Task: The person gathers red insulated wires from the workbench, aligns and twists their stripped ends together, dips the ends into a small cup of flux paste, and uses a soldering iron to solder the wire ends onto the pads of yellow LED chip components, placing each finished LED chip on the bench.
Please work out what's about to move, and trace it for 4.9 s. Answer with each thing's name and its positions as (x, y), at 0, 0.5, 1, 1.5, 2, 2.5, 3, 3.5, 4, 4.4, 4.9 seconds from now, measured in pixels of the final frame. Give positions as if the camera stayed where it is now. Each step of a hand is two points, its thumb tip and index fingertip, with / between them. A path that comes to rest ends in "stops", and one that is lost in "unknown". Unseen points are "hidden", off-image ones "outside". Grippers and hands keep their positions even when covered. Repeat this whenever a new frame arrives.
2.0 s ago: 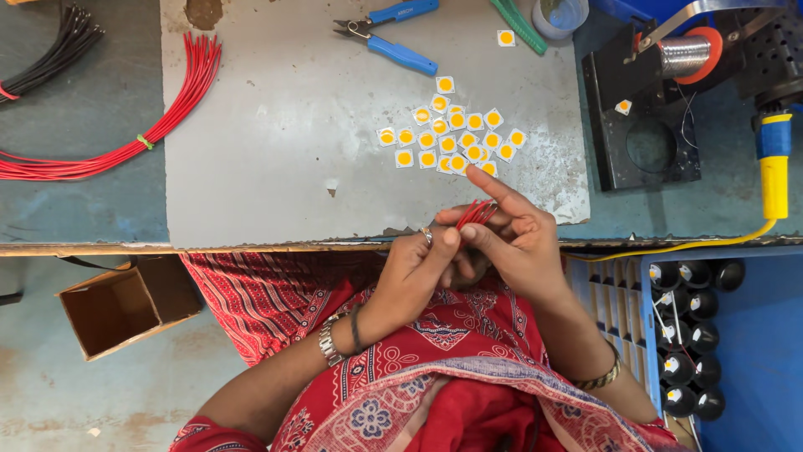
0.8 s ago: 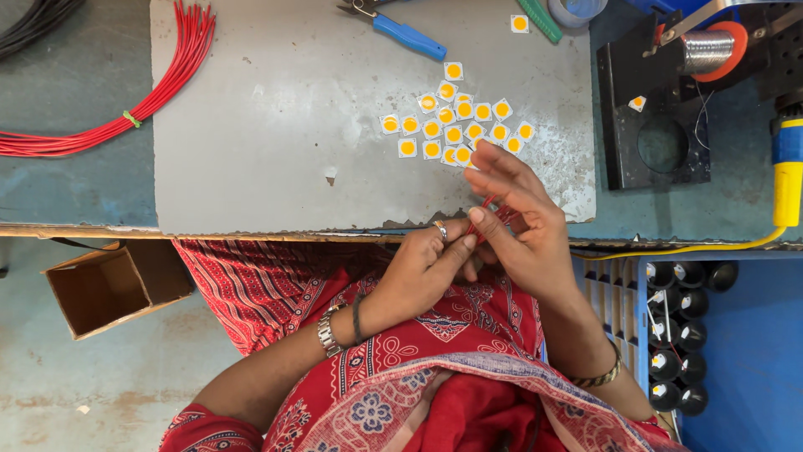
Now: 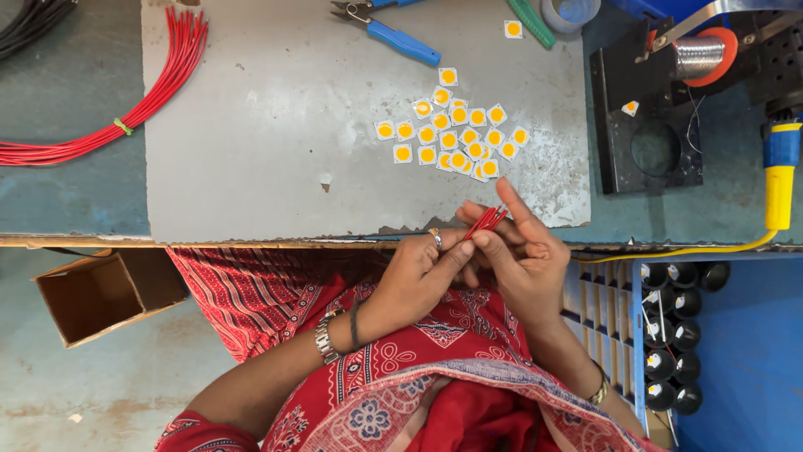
loose bunch of red wires: (484, 222) (477, 237) (487, 225) (479, 225) (470, 218) (462, 212) (452, 209) (426, 190) (444, 201) (441, 204) (441, 207)
left hand: (468, 245)/(484, 253) (468, 251)/(479, 262) (477, 242)/(486, 258) (475, 244)/(485, 250) (466, 233)/(481, 238) (455, 224)/(477, 221) (445, 217)/(459, 226) (422, 197)/(442, 196) (442, 210)/(458, 220) (436, 217)/(447, 232) (439, 219)/(456, 219)
right hand: (484, 234)/(503, 183) (487, 230)/(489, 207) (495, 224)/(496, 198) (485, 231)/(483, 208) (474, 222)/(457, 213) (479, 215)/(459, 208) (474, 229)/(477, 194) (425, 273)/(432, 265) (456, 241)/(456, 237) (452, 235)/(479, 247) (454, 215)/(466, 198)

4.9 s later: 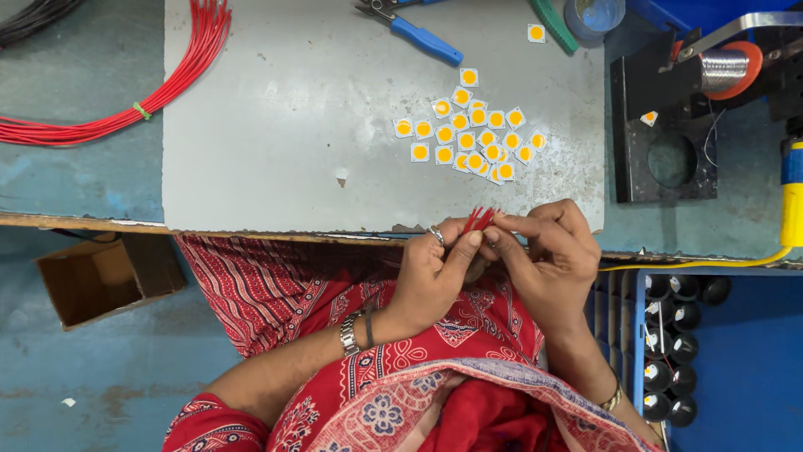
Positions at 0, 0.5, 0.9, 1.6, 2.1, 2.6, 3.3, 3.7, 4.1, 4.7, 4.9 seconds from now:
loose bunch of red wires: (478, 222) (486, 217) (504, 233) (511, 243) (513, 241) (526, 232) (522, 230) (521, 236) (529, 243) (532, 248) (534, 257)
left hand: (476, 234)/(491, 234) (477, 231)/(491, 243) (500, 250)/(508, 272) (503, 262)/(513, 277) (506, 259)/(517, 269) (519, 249)/(539, 252) (514, 248)/(529, 256) (513, 251)/(526, 269) (525, 258)/(532, 273) (530, 265)/(537, 272) (532, 272)/(537, 274)
right hand: (490, 231)/(504, 215) (503, 239)/(532, 187) (510, 238)/(525, 189) (513, 247)/(513, 222) (517, 251)/(521, 218) (534, 236)/(519, 228) (532, 240)/(533, 200) (530, 244)/(530, 208) (533, 249)/(542, 204) (538, 251)/(569, 198) (539, 262)/(559, 202)

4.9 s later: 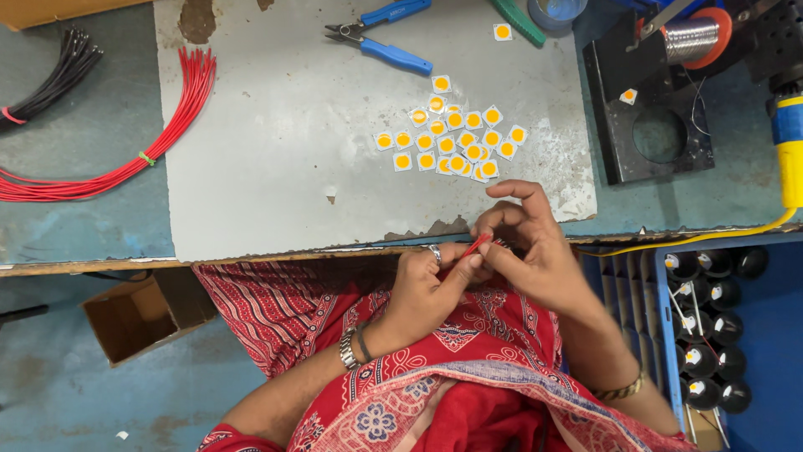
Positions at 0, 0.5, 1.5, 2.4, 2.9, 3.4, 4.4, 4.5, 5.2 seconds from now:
loose bunch of red wires: (478, 244) (478, 253) (474, 235) (478, 237) (476, 242) (480, 238) (452, 249) (449, 248) (442, 225)
left hand: (477, 258)/(486, 259) (475, 260)/(481, 263) (467, 252)/(487, 253) (463, 256)/(462, 254) (462, 257)/(464, 255) (468, 257)/(471, 252) (452, 272)/(464, 266) (447, 271)/(458, 265) (434, 252)/(448, 239)
right hand: (484, 248)/(492, 191) (492, 245)/(502, 204) (479, 236)/(478, 207) (475, 245)/(496, 192) (481, 238)/(513, 188) (480, 242)/(481, 208) (454, 247)/(446, 222) (451, 250)/(444, 220) (449, 231)/(436, 227)

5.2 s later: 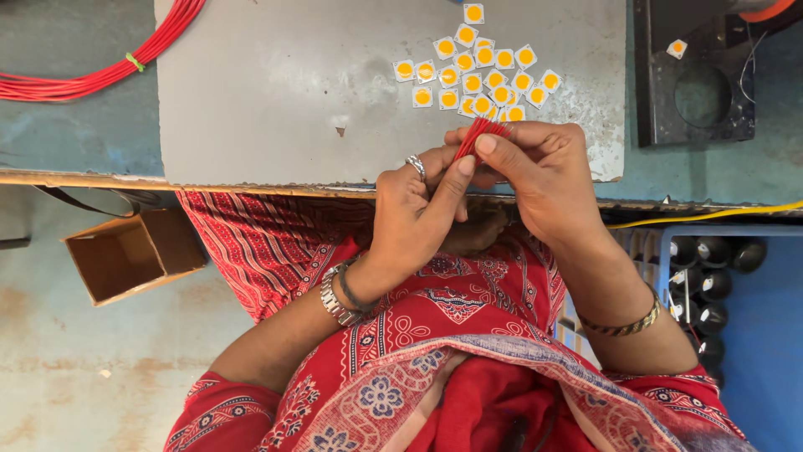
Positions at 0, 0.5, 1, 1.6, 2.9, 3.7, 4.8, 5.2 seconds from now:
loose bunch of red wires: (477, 137) (473, 144) (460, 157) (468, 150) (471, 143) (468, 157) (252, 238) (64, 88)
left hand: (466, 164)/(480, 156) (468, 168)/(475, 170) (459, 169)/(456, 171) (473, 169)/(479, 181) (469, 164)/(483, 179) (471, 180)/(473, 209) (90, 283)/(145, 280) (199, 218)/(212, 195)
right hand: (484, 143)/(469, 140) (478, 137)/(460, 137) (467, 149)/(452, 144) (475, 132)/(459, 115) (481, 141)/(487, 88) (483, 158)/(476, 125) unknown

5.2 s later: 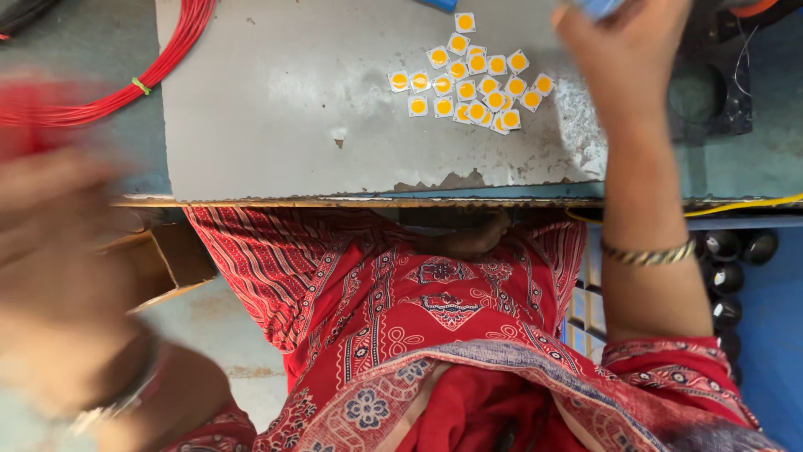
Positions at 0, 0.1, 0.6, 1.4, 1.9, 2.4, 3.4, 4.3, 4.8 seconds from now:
loose bunch of red wires: (38, 119) (172, 143) (278, 153) (302, 140) (298, 144) (295, 144) (303, 142) (302, 138) (296, 138)
small bluish cup of flux paste: (596, 6) (557, 34) (471, 103) (476, 89) (467, 93) (458, 97) (495, 78) (494, 83) (487, 95)
left hand: (157, 221)/(165, 200) (281, 162)/(291, 153) (404, 152)/(394, 182) (429, 135)/(416, 169) (433, 126)/(422, 162) (436, 124)/(422, 159) (436, 137)/(422, 157) (428, 140)/(414, 157) (422, 129)/(410, 145)
right hand: (550, 44)/outside (525, 81)/outside (465, 142)/(519, 77) (474, 135)/(539, 75) (476, 139)/(552, 71) (477, 139)/(562, 56) (490, 131)/(615, 41) (486, 140)/(605, 42) (483, 148)/(584, 72)

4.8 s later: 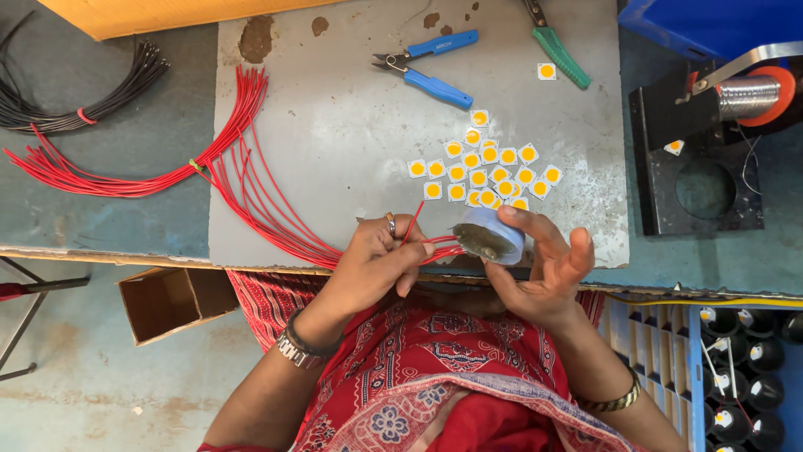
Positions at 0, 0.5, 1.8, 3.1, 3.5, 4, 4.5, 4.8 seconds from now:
small bluish cup of flux paste: (489, 237) (515, 215) (520, 212) (496, 224) (489, 229) (485, 230) (478, 232) (478, 228)
right hand: (488, 260)/(580, 229) (503, 247)/(619, 199) (502, 244)/(615, 194) (488, 249)/(578, 223) (485, 249)/(566, 238) (485, 246)/(555, 243) (480, 249)/(547, 242) (482, 247)/(551, 235)

